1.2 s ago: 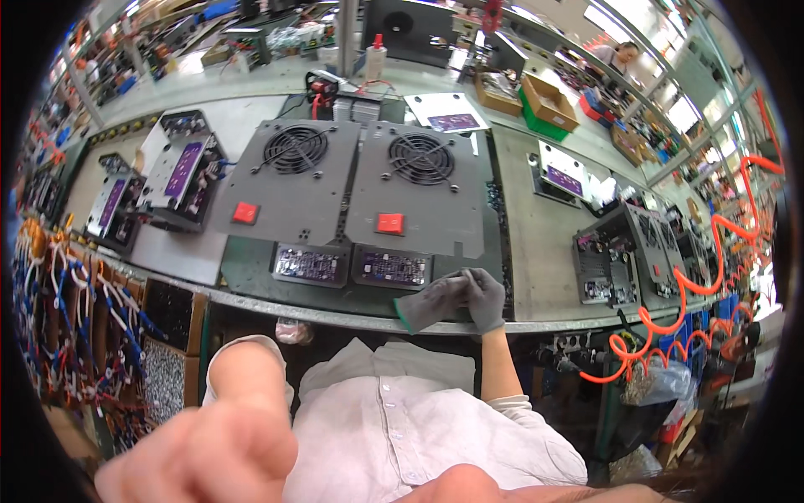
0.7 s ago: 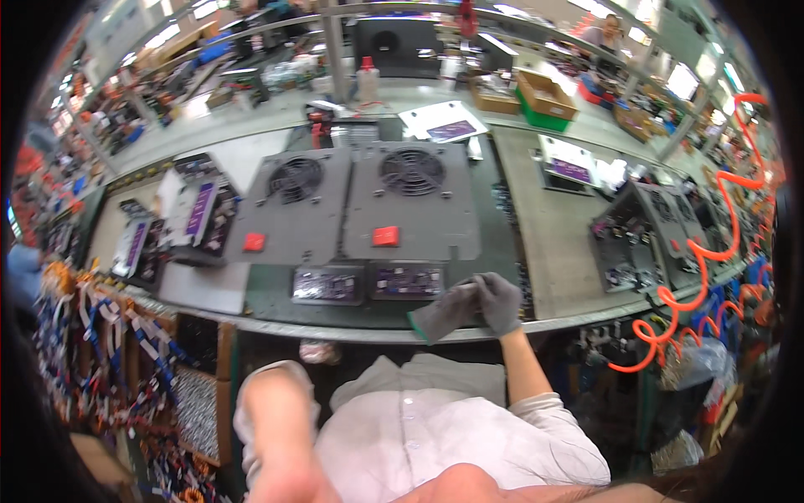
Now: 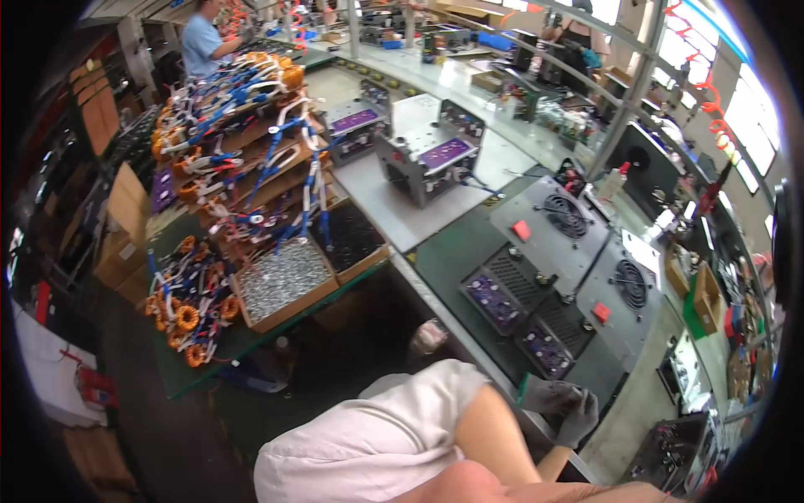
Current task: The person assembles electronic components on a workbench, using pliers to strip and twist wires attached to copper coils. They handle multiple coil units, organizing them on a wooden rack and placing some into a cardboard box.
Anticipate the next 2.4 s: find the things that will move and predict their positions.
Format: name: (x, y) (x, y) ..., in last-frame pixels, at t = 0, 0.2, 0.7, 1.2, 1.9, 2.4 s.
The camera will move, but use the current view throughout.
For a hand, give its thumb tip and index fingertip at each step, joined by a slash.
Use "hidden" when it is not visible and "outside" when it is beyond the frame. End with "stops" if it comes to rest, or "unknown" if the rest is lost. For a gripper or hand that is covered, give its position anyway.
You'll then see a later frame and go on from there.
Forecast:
gray work glove with green cuff: (548, 396) (560, 393) (540, 396) (556, 390) (575, 388) (575, 393)
left hand: outside (534, 432)/(529, 434) (442, 413)/(432, 400) (406, 452)/(475, 414) (544, 385)/(548, 377) (563, 392)/(567, 384)
right hand: (582, 389)/(578, 388) (582, 388)/(577, 388) (577, 389)/(575, 391) (598, 389)/(604, 389) (566, 401)/(566, 397) (588, 407)/(584, 404)

